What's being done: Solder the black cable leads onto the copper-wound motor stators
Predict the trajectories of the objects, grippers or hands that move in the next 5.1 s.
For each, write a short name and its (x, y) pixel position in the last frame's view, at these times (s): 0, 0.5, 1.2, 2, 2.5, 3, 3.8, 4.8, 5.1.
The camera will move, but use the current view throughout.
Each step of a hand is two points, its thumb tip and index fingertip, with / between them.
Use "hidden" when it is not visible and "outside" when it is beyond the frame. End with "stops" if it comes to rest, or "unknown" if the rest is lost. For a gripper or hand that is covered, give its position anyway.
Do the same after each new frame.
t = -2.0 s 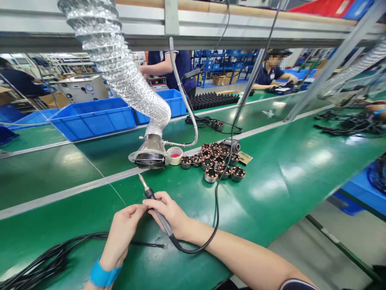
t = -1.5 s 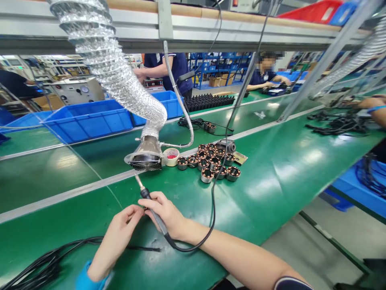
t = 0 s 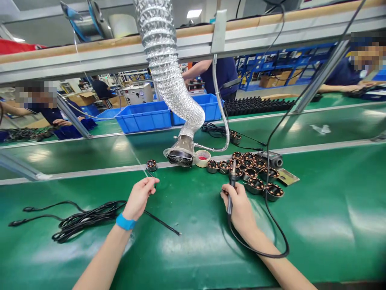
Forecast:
gray soldering iron: (232, 192) (194, 198) (187, 199) (198, 197) (192, 202) (189, 201) (185, 202) (222, 190) (207, 188)
copper-wound motor stator: (226, 192) (185, 198) (175, 209) (161, 196) (154, 189) (154, 187) (153, 187) (166, 194) (173, 199)
left hand: (156, 178)/(158, 180) (163, 191)/(161, 195) (150, 179)/(152, 182) (162, 201)/(163, 201) (156, 191)/(154, 191) (155, 189)/(154, 189) (155, 188)/(154, 189) (169, 196)/(167, 196) (176, 203)/(174, 202)
right hand: (223, 193)/(220, 188) (186, 206)/(183, 200) (181, 200)/(176, 195) (195, 189)/(186, 195) (188, 195)/(180, 201) (183, 196)/(176, 200) (180, 198)/(173, 199) (215, 179)/(209, 173) (202, 180)/(200, 170)

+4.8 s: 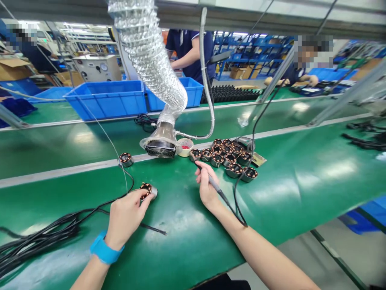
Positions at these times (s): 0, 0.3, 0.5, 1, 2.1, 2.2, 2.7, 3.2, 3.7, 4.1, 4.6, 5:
gray soldering iron: (209, 179) (193, 178) (195, 175) (187, 198) (174, 196) (174, 194) (175, 193) (175, 193) (174, 193) (174, 193) (174, 194) (176, 191)
copper-wound motor stator: (148, 192) (156, 196) (157, 196) (166, 198) (166, 198) (166, 197) (165, 197) (166, 197) (166, 198) (166, 198) (166, 199) (168, 195)
left hand: (152, 195)/(149, 194) (160, 200)/(158, 199) (161, 201)/(159, 200) (167, 205)/(169, 200) (160, 185)/(160, 195) (158, 184)/(160, 191) (160, 193)/(161, 193) (159, 191)/(159, 196) (160, 193)/(156, 198) (161, 187)/(159, 194) (161, 191)/(160, 197) (165, 206)/(160, 202)
right hand: (202, 168)/(195, 163) (187, 170)/(184, 159) (190, 169)/(187, 159) (180, 194)/(174, 193) (167, 206)/(160, 190) (168, 206)/(160, 190) (168, 206)/(162, 190) (169, 206)/(162, 190) (169, 207)/(162, 191) (170, 208)/(162, 191) (170, 208)/(162, 191) (170, 205)/(165, 188)

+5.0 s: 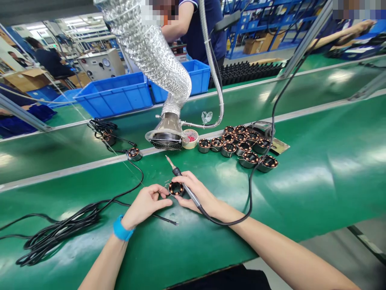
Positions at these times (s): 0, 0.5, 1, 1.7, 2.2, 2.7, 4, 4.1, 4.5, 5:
gray soldering iron: (185, 184) (186, 183) (186, 181) (189, 178) (180, 184) (175, 179) (180, 184) (184, 182) (193, 187) (192, 188)
copper-wound motor stator: (176, 188) (178, 186) (178, 186) (180, 182) (170, 190) (167, 192) stops
black power cable: (161, 217) (161, 217) (161, 217) (162, 218) (153, 188) (151, 188) (150, 194) stops
left hand: (174, 199)/(169, 195) (172, 186)/(172, 193) (166, 181)/(168, 188) (173, 224)/(170, 220) (159, 186)/(163, 185) (159, 186)/(160, 189) (159, 189)/(157, 195) stops
right hand: (179, 198)/(172, 182) (179, 195)/(173, 180) (180, 195)/(173, 179) (183, 190)/(177, 175) (174, 197)/(168, 181) (164, 184)/(162, 175) (172, 184)/(166, 178) (176, 180)/(170, 175) (179, 183)/(174, 188) (178, 184)/(173, 191)

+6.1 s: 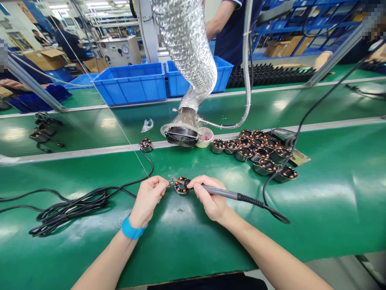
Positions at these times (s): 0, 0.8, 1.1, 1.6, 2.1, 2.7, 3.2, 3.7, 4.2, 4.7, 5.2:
gray soldering iron: (209, 189) (211, 187) (211, 187) (211, 188) (209, 186) (184, 182) (183, 182) (186, 184) (211, 194) (209, 191) (213, 186)
right hand: (196, 183)/(188, 189) (198, 180)/(191, 185) (198, 180)/(191, 185) (199, 180)/(191, 185) (198, 181)/(190, 184) (179, 181)/(169, 173) (178, 185)/(168, 175) (181, 185)/(172, 177) (200, 182)/(189, 191) (199, 180)/(188, 189) (205, 175)/(193, 184)

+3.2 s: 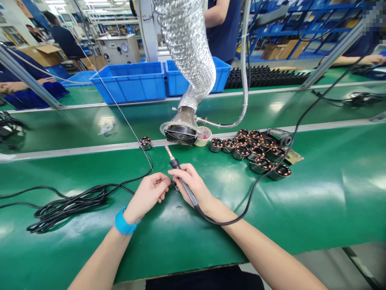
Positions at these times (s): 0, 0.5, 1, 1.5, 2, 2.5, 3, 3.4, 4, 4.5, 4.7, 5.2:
gray soldering iron: (182, 179) (185, 180) (209, 189) (208, 186) (211, 182) (204, 182) (183, 180) (185, 181) (187, 185) (214, 196) (212, 198) (209, 196)
right hand: (178, 181)/(168, 172) (180, 182)/(172, 173) (199, 178)/(189, 187) (198, 176)/(187, 185) (204, 171)/(192, 180) (195, 174)/(186, 175) (178, 180)/(169, 171) (182, 182)/(172, 174) (182, 185)/(175, 178) (201, 187)/(194, 192) (198, 189)/(191, 195) (196, 188)/(189, 194)

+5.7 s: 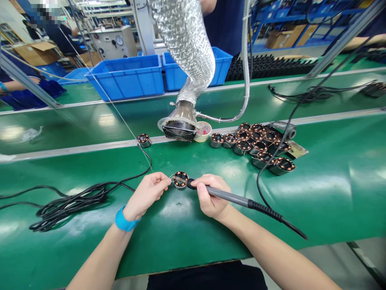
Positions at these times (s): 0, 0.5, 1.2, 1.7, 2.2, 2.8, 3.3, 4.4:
gray soldering iron: (211, 190) (200, 185) (187, 171) (190, 168) (189, 169) (190, 168) (189, 170) (182, 178)
black power cable: (162, 183) (161, 183) (156, 180) (157, 179) (162, 181) (161, 181) (159, 178) (168, 174)
left hand: (176, 178)/(169, 185) (175, 178)/(169, 186) (168, 172)/(162, 182) (169, 176)/(162, 182) (175, 178)/(169, 185) (175, 176)/(170, 181) (173, 171)/(170, 177) (174, 170)/(169, 182)
right hand: (199, 182)/(192, 186) (190, 177)/(184, 176) (177, 186)/(176, 166) (181, 183)/(178, 162) (182, 183)/(178, 163) (183, 184)/(178, 164) (183, 184)/(178, 164) (174, 190)/(170, 175)

